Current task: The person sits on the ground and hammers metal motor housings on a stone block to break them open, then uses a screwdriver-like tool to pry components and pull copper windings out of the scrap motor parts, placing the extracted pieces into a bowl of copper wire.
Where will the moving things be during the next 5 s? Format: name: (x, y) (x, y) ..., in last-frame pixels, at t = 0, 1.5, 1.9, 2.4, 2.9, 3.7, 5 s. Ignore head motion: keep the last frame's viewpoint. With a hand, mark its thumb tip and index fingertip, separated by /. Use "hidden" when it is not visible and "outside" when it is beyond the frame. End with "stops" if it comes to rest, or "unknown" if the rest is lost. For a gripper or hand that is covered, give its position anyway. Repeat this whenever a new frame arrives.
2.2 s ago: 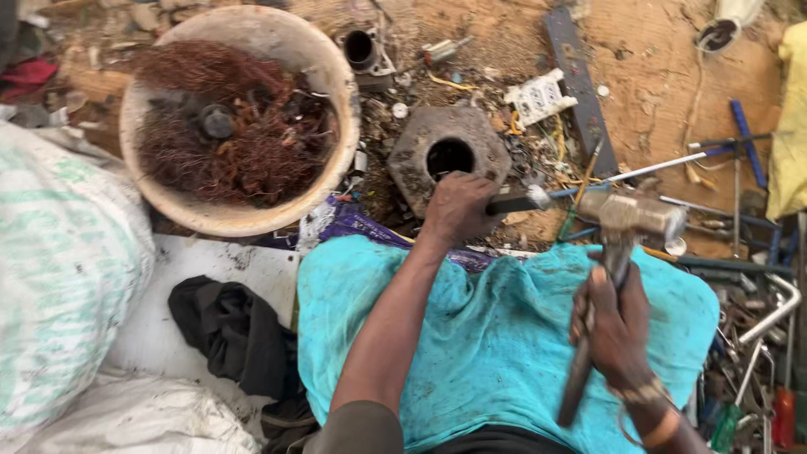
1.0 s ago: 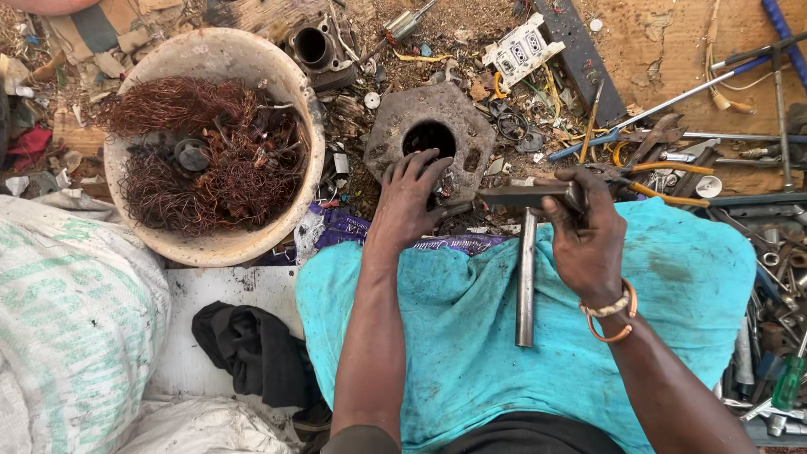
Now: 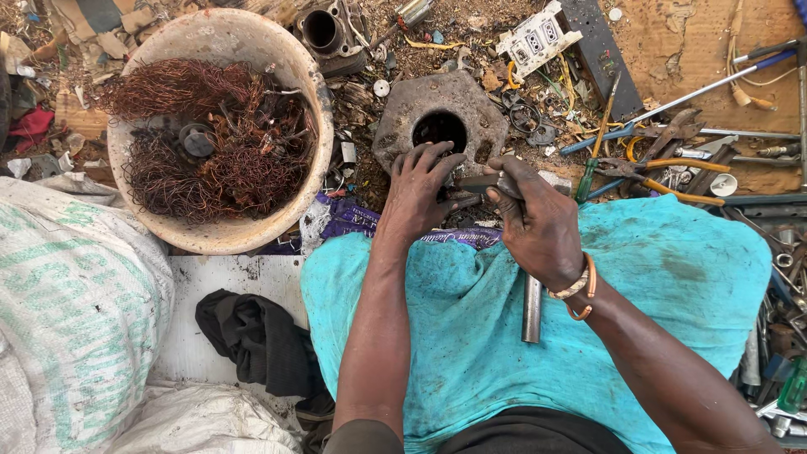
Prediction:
metal-handled hammer: (533, 288) (533, 288) (533, 288) (533, 288) (534, 235) (760, 298) (690, 233)
flat steel chisel: (479, 184) (491, 167) (486, 155) (490, 154) (499, 155) (509, 158) (501, 164)
left hand: (458, 207)/(463, 155) (468, 173)/(471, 135) (488, 170)/(468, 148) (493, 166)/(476, 143) (494, 168)/(475, 143) (496, 175)/(480, 146) (487, 182)/(474, 150)
right hand: (489, 190)/(495, 159) (475, 168)/(497, 122) (483, 163)/(498, 121) (486, 168)/(507, 123) (510, 210)/(539, 198) (774, 252)/(764, 233) (706, 230)/(671, 229)

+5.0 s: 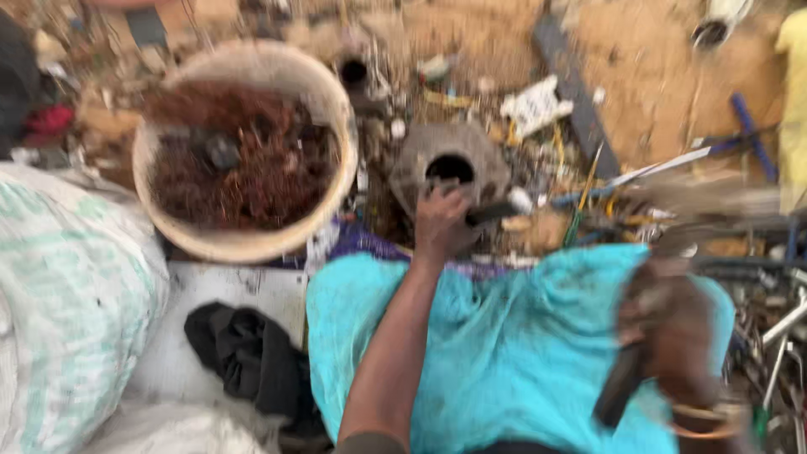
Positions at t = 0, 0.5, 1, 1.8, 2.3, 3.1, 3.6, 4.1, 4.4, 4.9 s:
metal-handled hammer: (662, 284) (601, 282) (544, 277) (526, 272) stops
flat steel chisel: (498, 209) (493, 204) (502, 212) (553, 192) (538, 189) stops
small motor part with copper windings: hidden hidden hidden (438, 212) (437, 211) (453, 206) stops
green-handled screwdriver with yellow shaft: (581, 199) (581, 199) (581, 199) (581, 199) (585, 188) (553, 267) (521, 254) (516, 229) (512, 225) (501, 276)
left hand: (485, 223)/(477, 193) (483, 221)/(469, 201) (479, 222)/(470, 202) (446, 241)/(443, 179) (443, 235)/(438, 180) (468, 234)/(457, 186) (470, 204)/(466, 182) (476, 195)/(470, 189) (471, 200)/(470, 195) (465, 192)/(463, 186)
right hand: (676, 281)/(647, 278) (580, 270)/(578, 280) (511, 240)/(535, 209) (582, 170)/(580, 172) (576, 176)/(590, 172) (557, 284)/(567, 261) (539, 281)/(536, 260) (532, 235)/(539, 236) (539, 224)/(544, 228) (522, 313)/(511, 279)

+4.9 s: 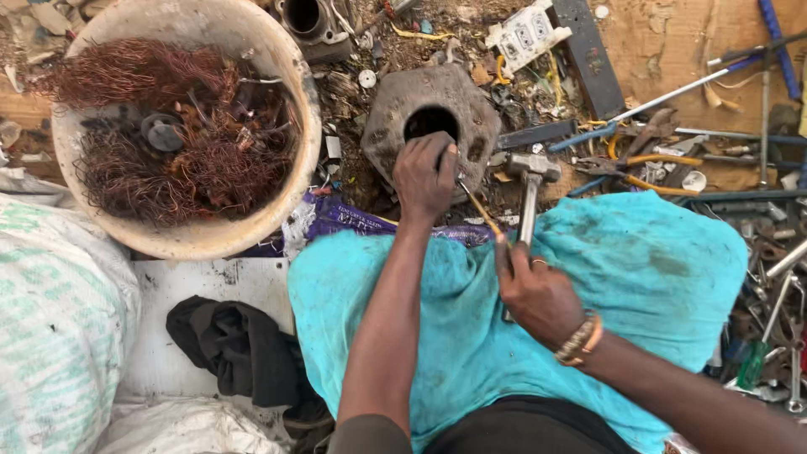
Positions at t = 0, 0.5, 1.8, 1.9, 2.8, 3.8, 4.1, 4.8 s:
small motor part with copper windings: (445, 164) (445, 158) (219, 149) (224, 145) (231, 145) (242, 141) (244, 153) (239, 160)
green-handled screwdriver with yellow shaft: (497, 232) (513, 200) (283, 165) (285, 156) (304, 89) (271, 92) (259, 105) (285, 71)
left hand: (451, 146)/(448, 139) (453, 140)/(451, 135) (241, 145)/(202, 129) (249, 143)/(209, 128) (249, 147)/(216, 122) (246, 144)/(234, 116) (240, 151)/(231, 122) (226, 171)/(223, 131)
right hand: (521, 272)/(508, 238) (534, 222)/(529, 206) (333, 195)/(315, 156) (332, 187)/(319, 149) (350, 102)/(320, 76) (304, 99)/(291, 72) (307, 112)/(278, 93) (359, 15)/(301, 57)

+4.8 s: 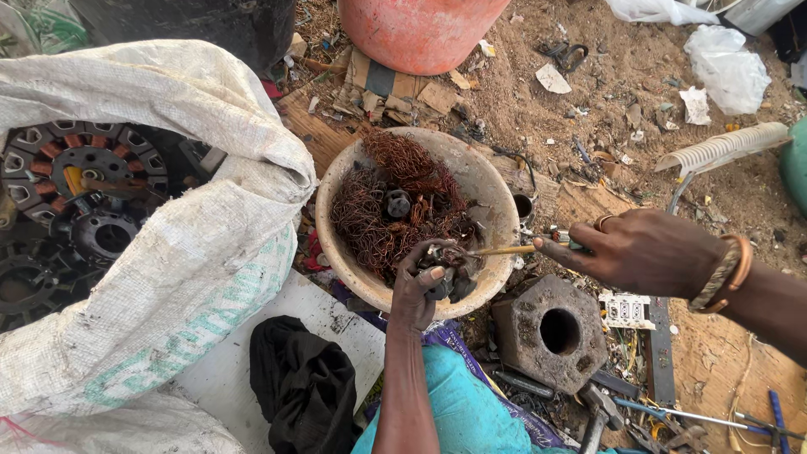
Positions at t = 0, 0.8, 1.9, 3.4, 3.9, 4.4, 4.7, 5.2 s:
small motor part with copper windings: (446, 269) (442, 258) (442, 266) (435, 274) (426, 267) stops
green-handled screwdriver with yellow shaft: (530, 248) (510, 259) (543, 276) (516, 272) (504, 280) (509, 278) (504, 283) (489, 294)
left hand: (440, 270)/(444, 243) (459, 263)/(444, 233) (430, 251)/(432, 232) (442, 268)/(443, 248) (426, 258)/(420, 239) (415, 257)/(416, 238) (410, 262)/(415, 238) (406, 256)/(411, 233)
right hand: (593, 254)/(539, 247) (526, 285)/(514, 259) (582, 316)/(572, 291) (577, 280)/(536, 260) (543, 310)/(515, 277) (552, 310)/(513, 283) (546, 316)/(509, 286) (503, 321)/(498, 296)

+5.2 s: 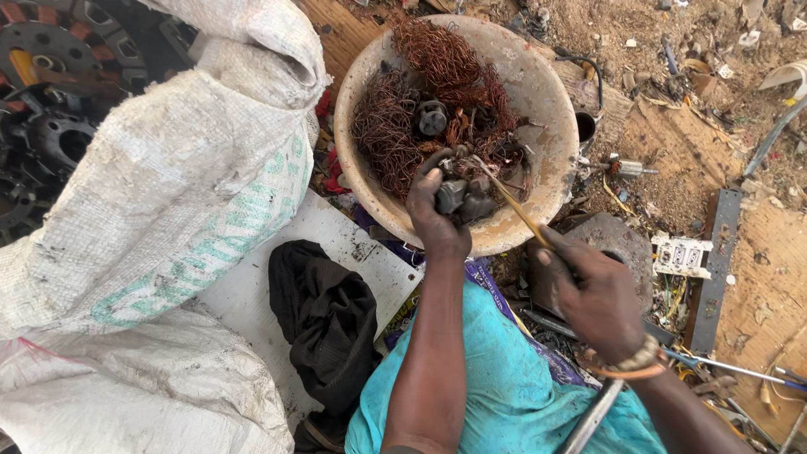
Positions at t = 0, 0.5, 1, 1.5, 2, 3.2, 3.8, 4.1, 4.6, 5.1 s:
small motor part with copper windings: (463, 190) (463, 193) (470, 194) (481, 198) (470, 192) (469, 183) (470, 184) (472, 191) (465, 184) (450, 179)
green-handled screwdriver with yellow shaft: (533, 228) (571, 245) (544, 244) (522, 254) (572, 222) (604, 242) (591, 245) (596, 234) (575, 215) (541, 238)
left hand: (441, 179)/(448, 152) (438, 177)/(453, 149) (438, 177)/(450, 151) (455, 184)/(463, 157) (457, 187)/(461, 158) (463, 162)/(462, 144) (466, 168)/(462, 145) (473, 178)/(478, 157) (469, 180)/(472, 159) (459, 174)/(452, 152)
right hand: (545, 259)/(543, 232) (606, 269)/(590, 261) (570, 259)/(550, 248) (541, 263)/(519, 253) (562, 241)/(565, 233) (611, 284)/(616, 251) (623, 293)/(617, 261) (644, 275)/(623, 247) (627, 258)/(600, 230) (547, 267)/(550, 240)

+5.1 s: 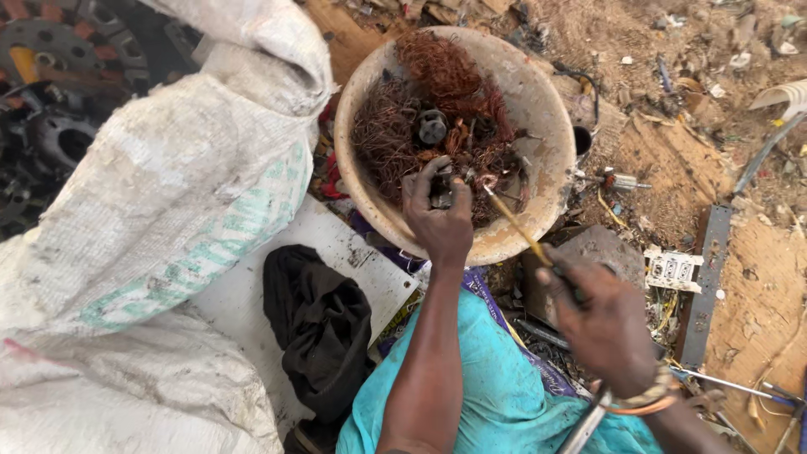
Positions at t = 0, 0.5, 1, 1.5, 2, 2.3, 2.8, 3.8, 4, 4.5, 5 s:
small motor part with copper windings: (448, 189) (465, 193) (456, 193) (449, 186) (426, 182) (432, 185) (446, 183) (458, 191) (455, 189) (456, 194) (444, 183)
green-handled screwdriver with yellow shaft: (537, 250) (575, 225) (565, 224) (497, 246) (514, 275) (543, 215) (500, 154) (529, 142) (526, 147) (498, 160) (527, 147)
left hand: (457, 184)/(451, 163) (473, 199)/(479, 171) (463, 194)/(468, 166) (458, 181)/(447, 155) (441, 168)/(426, 151) (448, 171)/(438, 155) (461, 175)/(455, 155) (456, 175)/(457, 158) stops
right hand: (543, 279)/(545, 252) (595, 254)/(585, 234) (574, 248)/(560, 219) (500, 269)/(494, 248) (515, 313)/(518, 284) (501, 247)/(524, 233) (486, 197)/(493, 176) (504, 179)/(512, 165) (505, 190)/(513, 171) (490, 210)/(495, 189) (507, 188)/(515, 173)

